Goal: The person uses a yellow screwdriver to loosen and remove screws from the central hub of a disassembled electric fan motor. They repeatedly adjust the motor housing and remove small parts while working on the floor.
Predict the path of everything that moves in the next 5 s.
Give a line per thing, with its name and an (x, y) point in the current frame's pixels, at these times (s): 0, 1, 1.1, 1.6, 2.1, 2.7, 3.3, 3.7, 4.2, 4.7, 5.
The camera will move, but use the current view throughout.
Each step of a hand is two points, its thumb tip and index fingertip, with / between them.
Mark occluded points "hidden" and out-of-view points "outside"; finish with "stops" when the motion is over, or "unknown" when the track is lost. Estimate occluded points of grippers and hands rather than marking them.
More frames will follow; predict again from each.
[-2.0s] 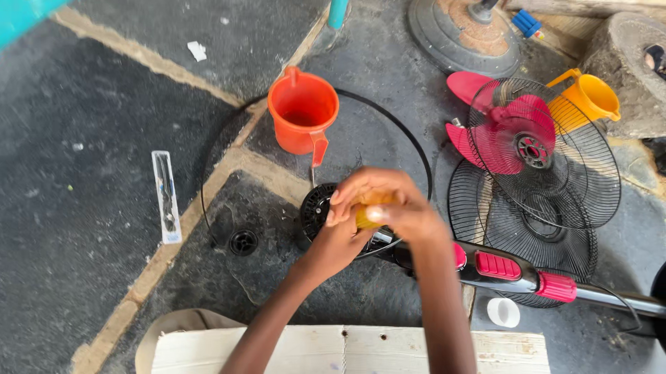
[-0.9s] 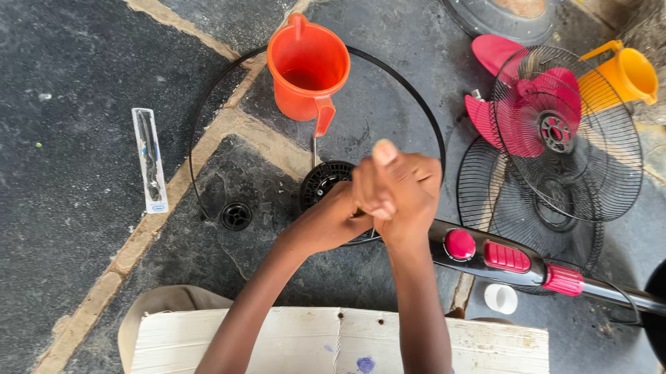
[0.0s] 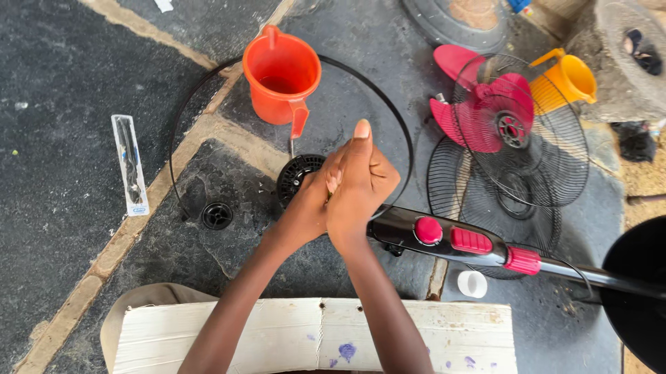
yellow-handled screwdriver: hidden hidden hidden (337, 190) (330, 176) (330, 187) (328, 189) (256, 193) (158, 199) (139, 215) (144, 209)
left hand: (347, 197)/(345, 159) (361, 198)/(364, 186) (357, 200)/(360, 182) (351, 198)/(358, 168) (349, 177)/(346, 144) (338, 196)/(345, 165) (341, 193)/(337, 181) (340, 202)/(345, 186) (202, 197)/(195, 190) (169, 200)/(168, 202) (170, 200)/(171, 202)
right hand: (365, 132)/(343, 176) (355, 127)/(373, 175) (363, 123)/(373, 175) (373, 113)/(363, 167) (373, 110)/(347, 146) (348, 148)/(337, 169) (332, 128)/(316, 137) (360, 142)/(344, 144) (288, 234)/(278, 232) (252, 206)/(259, 192) (250, 208)/(256, 196)

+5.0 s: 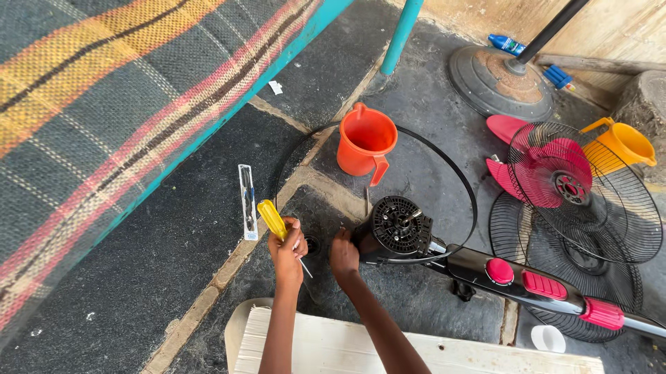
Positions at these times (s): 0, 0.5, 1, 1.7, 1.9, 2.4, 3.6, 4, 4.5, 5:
yellow-handled screwdriver: (279, 230) (280, 231) (277, 234) (281, 231) (284, 233) (280, 234) (286, 234) (267, 254) (285, 251) (277, 254)
left hand: (298, 224)/(296, 226) (295, 229)/(294, 229) (286, 226)/(293, 231) (287, 224)/(291, 232) (290, 224)/(292, 232) (286, 227)/(289, 233) (292, 233)/(296, 238) (275, 254)/(280, 257) (287, 245)/(290, 252) (281, 244)/(283, 251)
right hand: (338, 241)/(343, 231) (333, 234)/(335, 226) (339, 294)/(340, 290) (437, 235)/(426, 213) (437, 233)/(426, 212) (437, 239)/(424, 222) (423, 232)/(427, 226) (438, 224)/(436, 214) (425, 231)/(422, 222) (423, 233)/(422, 222)

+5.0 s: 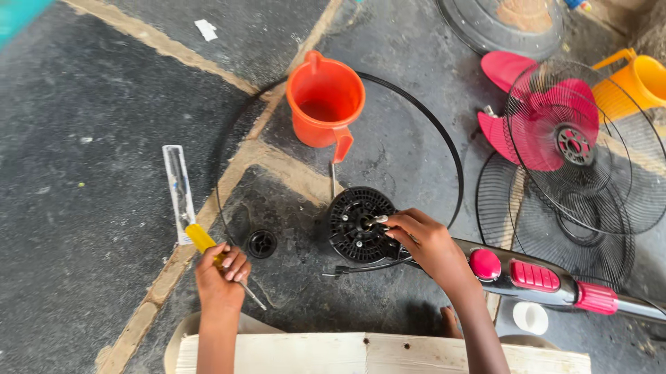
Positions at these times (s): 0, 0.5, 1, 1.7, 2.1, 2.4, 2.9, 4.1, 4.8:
yellow-handled screwdriver: (215, 256) (218, 255) (215, 256) (214, 256) (212, 257) (213, 257) (226, 241) (453, 225) (460, 238)
left hand: (220, 242)/(223, 251) (221, 244)/(222, 252) (220, 245)/(221, 253) (220, 244)/(220, 253) (218, 245)/(219, 254) (219, 247)/(220, 254) (243, 248)/(247, 239) (398, 227)/(404, 211) (392, 221)/(395, 216)
right hand: (387, 234)/(387, 220) (387, 236)/(385, 221) (388, 237)/(386, 222) (385, 234)/(385, 221) (389, 233)/(391, 225) (389, 233)/(392, 227) (384, 255)/(388, 237) (462, 235)/(483, 213) (466, 245)/(491, 221)

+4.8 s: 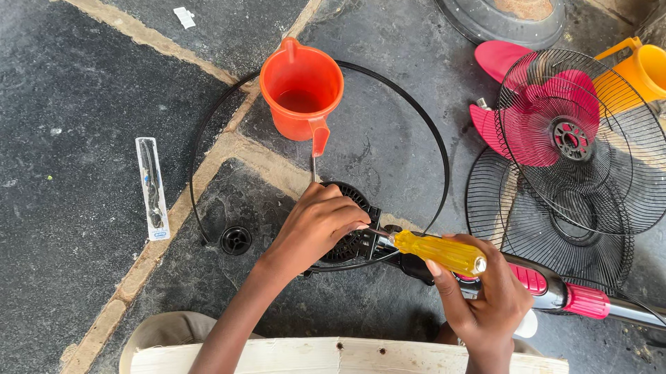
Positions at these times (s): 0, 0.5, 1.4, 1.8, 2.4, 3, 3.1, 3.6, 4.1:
yellow-handled screwdriver: (427, 249) (427, 251) (428, 254) (423, 254) (417, 238) (416, 236) (419, 239) (390, 222) (403, 230)
left hand: (361, 228)/(364, 223) (359, 224)/(361, 219) (357, 222)/(360, 218) (359, 221)/(359, 216) (381, 240)/(390, 221) (380, 238)/(400, 207) (382, 244)/(392, 190) (373, 238)/(386, 199) (383, 250)/(384, 214)
right hand: (433, 257)/(460, 233) (433, 261)/(461, 238) (433, 263)/(461, 241) (427, 263)/(454, 241) (412, 251)/(463, 220) (424, 249)/(468, 227) (417, 251)/(471, 238) (392, 254)/(440, 224) (393, 241)/(437, 228)

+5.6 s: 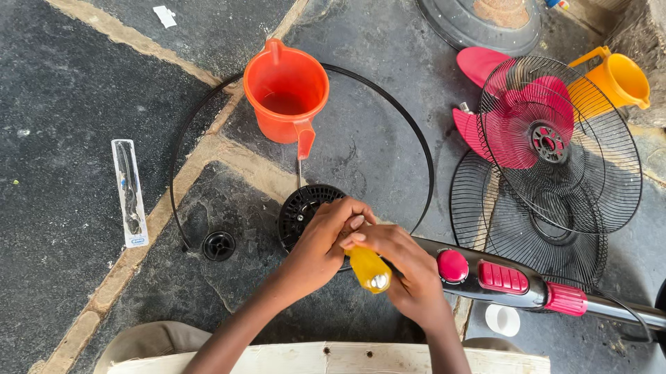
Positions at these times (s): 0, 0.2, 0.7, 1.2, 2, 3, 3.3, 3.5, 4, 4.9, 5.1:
yellow-handled screwdriver: (366, 265) (384, 250) (382, 227) (387, 231) (408, 230) (408, 231) (382, 216) (378, 223) (368, 218) (369, 199) (365, 209)
left hand: (359, 234)/(369, 217) (355, 208)/(369, 201) (375, 238)/(366, 209) (380, 254)/(383, 206) (391, 250)/(396, 219) (391, 244)/(392, 215) (383, 221)/(374, 190) (372, 236)/(361, 187) (353, 221)/(338, 216) (350, 217)/(342, 207) (346, 213)/(339, 206)
right hand: (375, 265)/(360, 235) (357, 253)/(376, 228) (363, 238)/(368, 219) (371, 238)/(382, 221) (419, 243)/(442, 211) (392, 237)/(433, 219) (414, 230)/(389, 205) (409, 231)/(402, 212) (391, 213)/(369, 196) (375, 209)/(369, 169) (403, 214)/(367, 197)

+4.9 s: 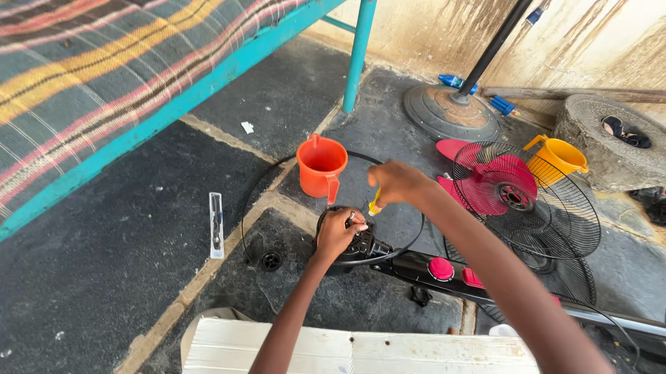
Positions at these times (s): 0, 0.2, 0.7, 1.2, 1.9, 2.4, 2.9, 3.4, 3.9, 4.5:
right hand: (379, 208)/(373, 186) (394, 205)/(371, 193) (387, 203)/(383, 192) (382, 208)/(379, 183) (384, 194)/(384, 191) (397, 209)/(385, 196) (375, 204)/(383, 203) (383, 202)/(388, 200) (380, 193)/(380, 188) (381, 194)/(382, 190)

